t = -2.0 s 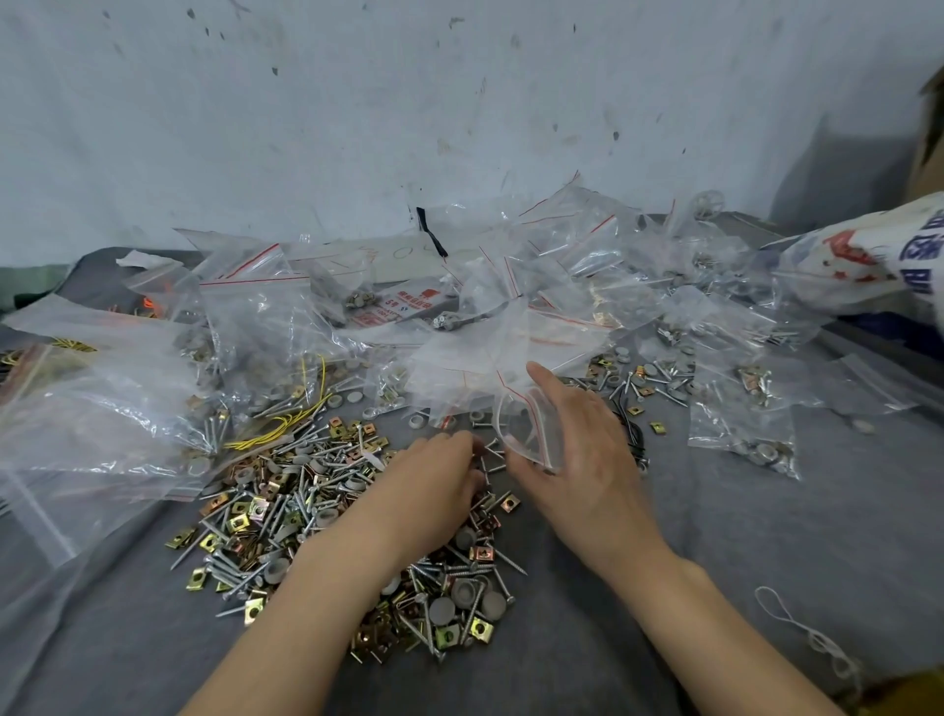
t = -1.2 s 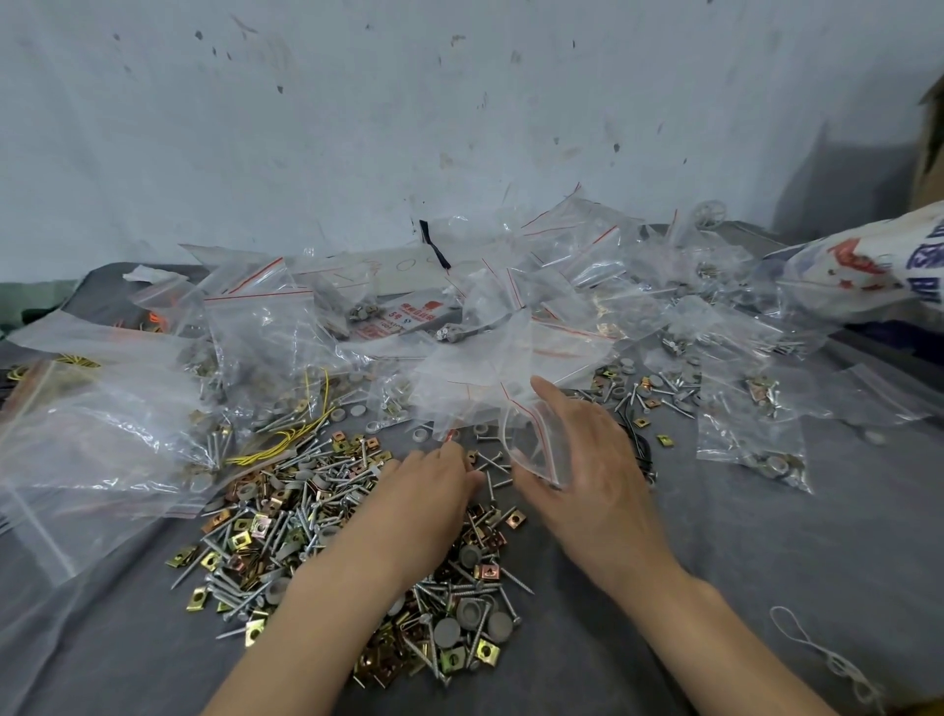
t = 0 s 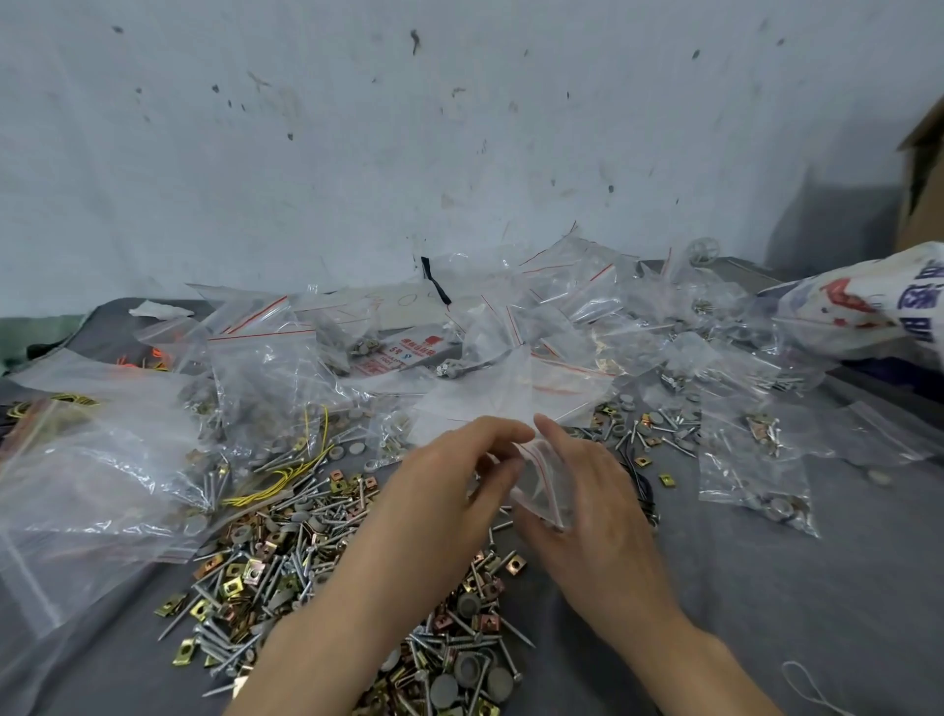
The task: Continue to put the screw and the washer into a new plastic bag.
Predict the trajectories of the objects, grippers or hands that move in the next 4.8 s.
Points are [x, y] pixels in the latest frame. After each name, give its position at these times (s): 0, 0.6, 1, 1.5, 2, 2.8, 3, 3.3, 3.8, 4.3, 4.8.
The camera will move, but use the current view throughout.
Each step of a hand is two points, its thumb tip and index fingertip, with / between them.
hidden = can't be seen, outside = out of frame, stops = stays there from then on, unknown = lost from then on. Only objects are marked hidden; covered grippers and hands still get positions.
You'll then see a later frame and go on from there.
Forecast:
square metal clip washer: hidden hidden hidden [460, 497] [489, 489] [541, 474] hidden hidden hidden hidden hidden
left hand: [520, 465]/[540, 438] [476, 519]/[487, 508] [466, 528]/[469, 520] [461, 515]/[448, 513] [456, 480]/[474, 460] [535, 474]/[549, 472] [536, 474]/[550, 470] [502, 431]/[520, 418] [492, 528]/[486, 518] [497, 495]/[487, 488] [483, 500]/[493, 485]
right hand: [512, 497]/[538, 410] [519, 493]/[538, 415] [517, 493]/[537, 417] [516, 499]/[537, 418] [517, 500]/[536, 421] [515, 504]/[544, 418] [516, 501]/[543, 419] [521, 495]/[545, 419] stops

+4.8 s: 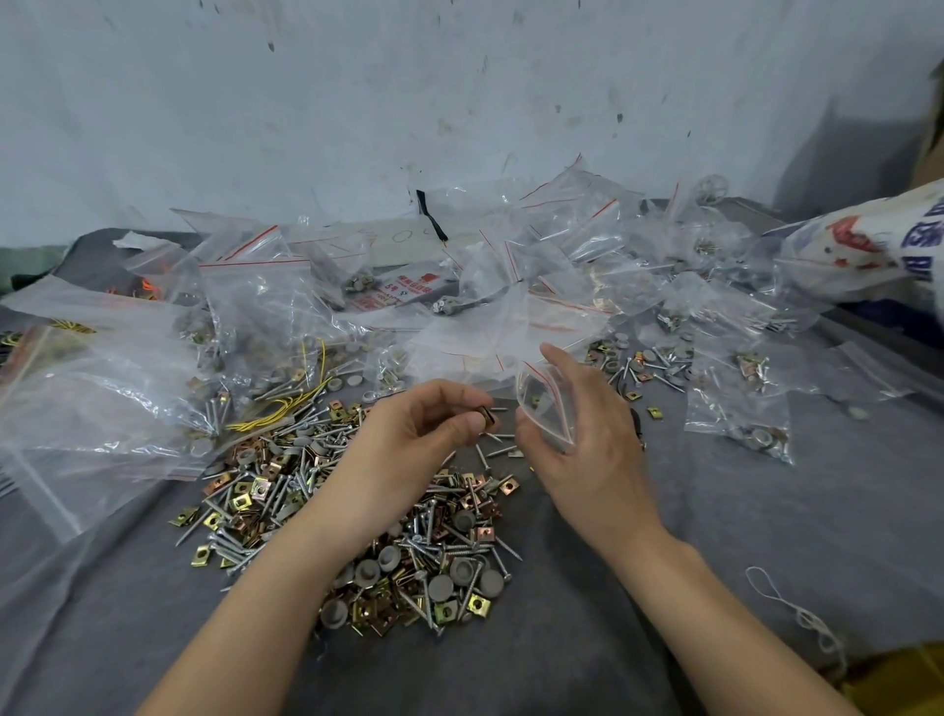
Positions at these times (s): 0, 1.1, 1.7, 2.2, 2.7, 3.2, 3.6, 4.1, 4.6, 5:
small clear zip bag with red seal: [546, 400] [551, 403] [545, 403] [544, 402] [546, 401] [547, 402] [548, 402] [555, 406] [558, 409] [604, 392]
left hand: [479, 425]/[488, 411] [536, 383]/[556, 323] [504, 471]/[511, 452] [518, 470]/[515, 454] [496, 416]/[501, 433] [479, 405]/[499, 391] [485, 399]/[496, 377] [538, 392]/[551, 364] [544, 401]/[562, 356] [505, 395]/[513, 367]
right hand: [520, 416]/[544, 350] [512, 416]/[547, 345] [520, 413]/[543, 349] [522, 412]/[542, 350] [522, 416]/[542, 350] [520, 416]/[544, 350] [522, 416]/[546, 349] [515, 413]/[547, 349] [515, 418]/[538, 354] [570, 357]/[577, 323]

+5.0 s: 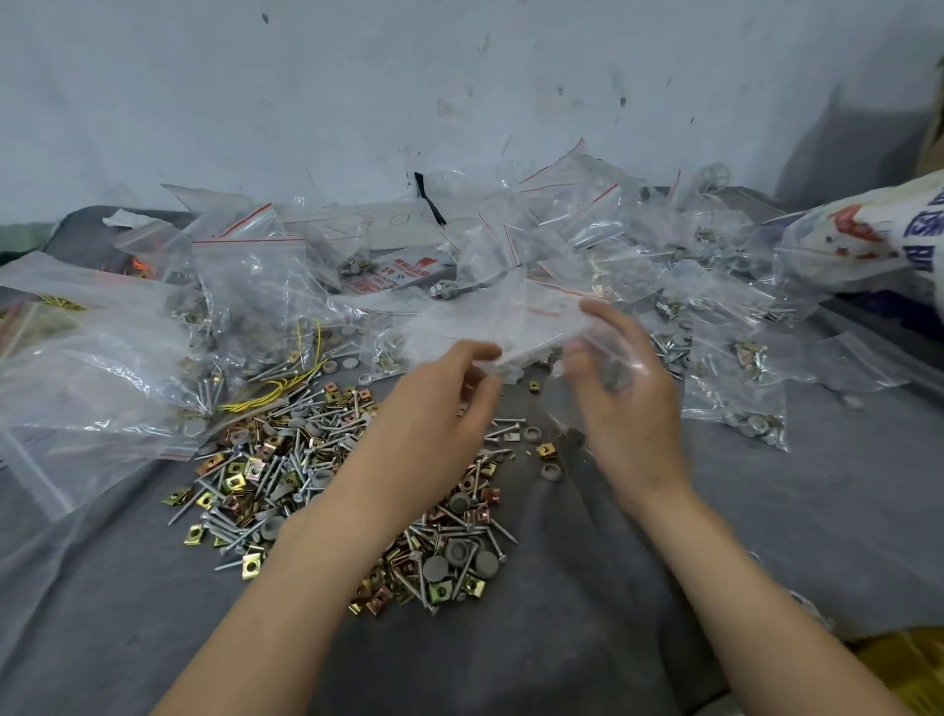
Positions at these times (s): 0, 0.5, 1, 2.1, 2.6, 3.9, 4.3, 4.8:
small clear zip bag with red seal: [602, 376] [602, 382] [615, 379] [682, 368] [737, 359] [479, 403] [497, 401] [508, 391]
left hand: [502, 378]/[510, 350] [510, 457]/[504, 446] [521, 438]/[516, 412] [486, 408]/[491, 401] [539, 384]/[538, 374] [463, 381]/[463, 342] [498, 381]/[499, 349] [525, 413]/[536, 354]
right hand: [568, 341]/[575, 306] [622, 307]/[601, 312] [645, 303]/[624, 304] [727, 305]/[699, 301] [778, 290]/[750, 286] [441, 420]/[475, 342] [466, 412]/[495, 334] [473, 418]/[489, 332]

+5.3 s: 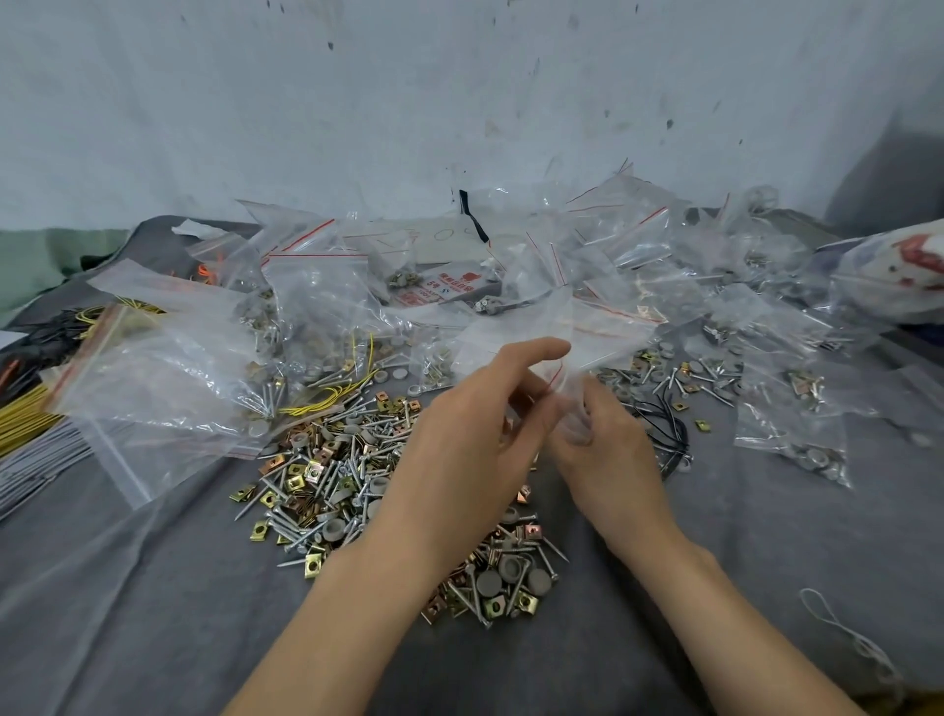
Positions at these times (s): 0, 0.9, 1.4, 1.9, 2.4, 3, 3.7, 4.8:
left hand: [567, 401]/[570, 350] [513, 442]/[490, 437] [511, 440]/[511, 438] [482, 418]/[499, 425] [518, 364]/[523, 338] [551, 385]/[575, 355] [506, 394]/[524, 378] [513, 446]/[510, 438]
right hand: [551, 422]/[557, 406] [530, 437]/[556, 366] [539, 433]/[563, 367] [539, 432]/[563, 364] [539, 433]/[564, 364] [538, 431]/[566, 362] [553, 415]/[576, 360] [552, 415]/[573, 359]

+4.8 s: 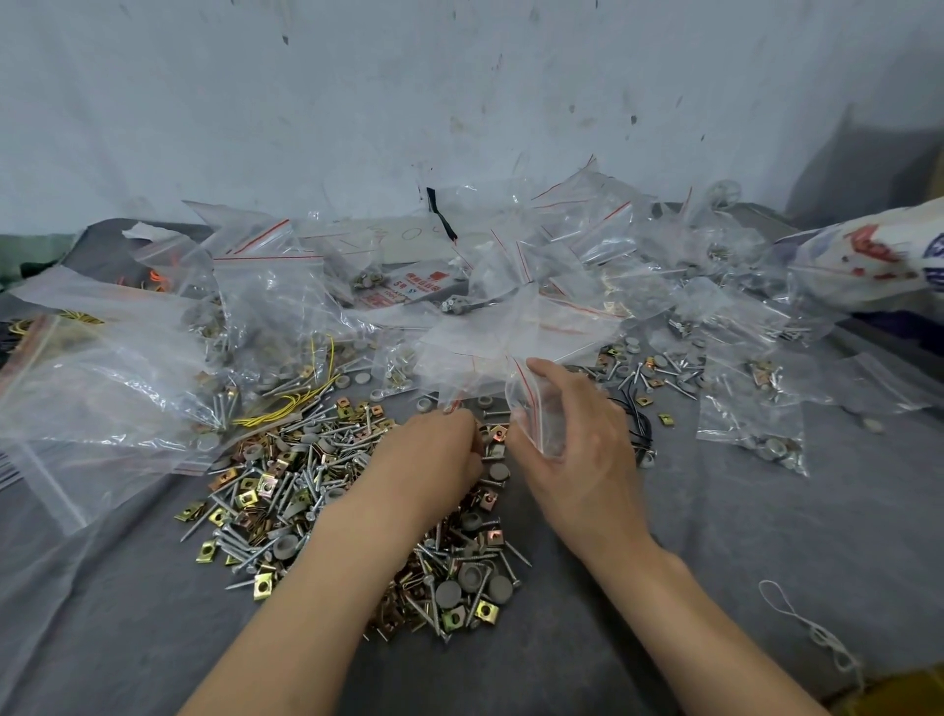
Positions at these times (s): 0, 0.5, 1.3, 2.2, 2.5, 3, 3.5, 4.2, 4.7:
silver screw: hidden hidden [457, 440] [490, 373] [468, 390] hidden hidden hidden hidden
left hand: [476, 448]/[474, 441] [467, 451]/[473, 444] [462, 441]/[469, 443] [482, 370]/[506, 360] [503, 380]/[519, 373] [490, 373]/[505, 349] [478, 463]/[464, 460] [489, 390]/[497, 387] [519, 391]/[530, 385]

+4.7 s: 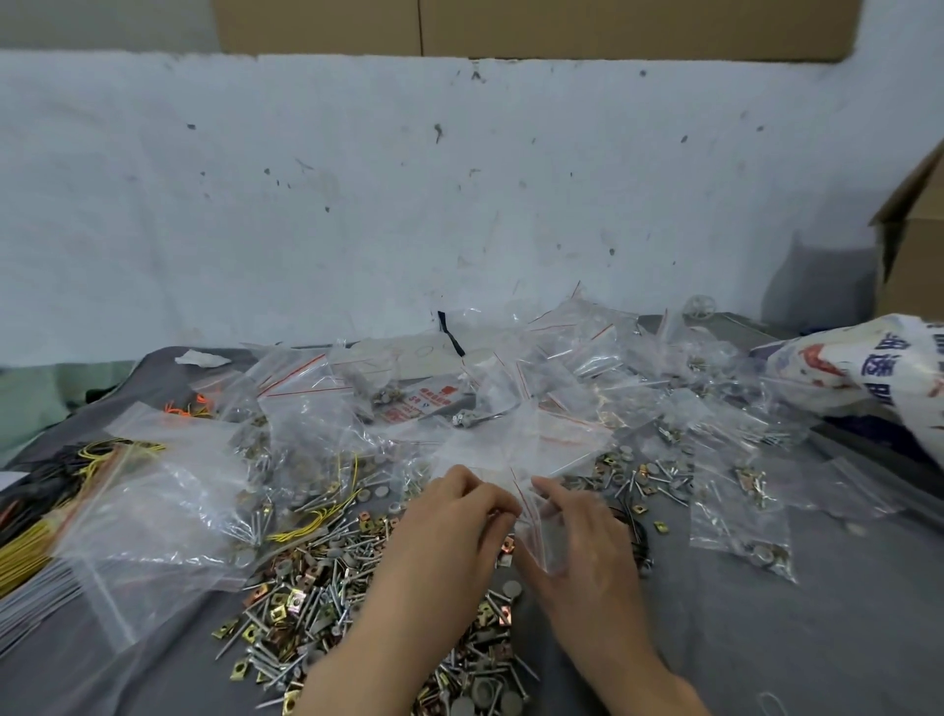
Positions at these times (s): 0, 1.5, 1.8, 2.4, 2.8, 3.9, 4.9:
small clear zip bag with red seal: [540, 526] [595, 515] [594, 514] [596, 515] [598, 517] [596, 518] [531, 517]
left hand: [517, 508]/[527, 502] [508, 570]/[518, 552] [510, 603]/[522, 579] [510, 606]/[514, 591] [509, 605]/[513, 590] [517, 573]/[514, 557] [516, 491]/[532, 481]
right hand: [512, 533]/[533, 478] [580, 461]/[574, 438] [585, 459]/[577, 442] [588, 460]/[579, 447] [592, 460]/[583, 446] [581, 466]/[578, 440] [503, 517]/[519, 459]

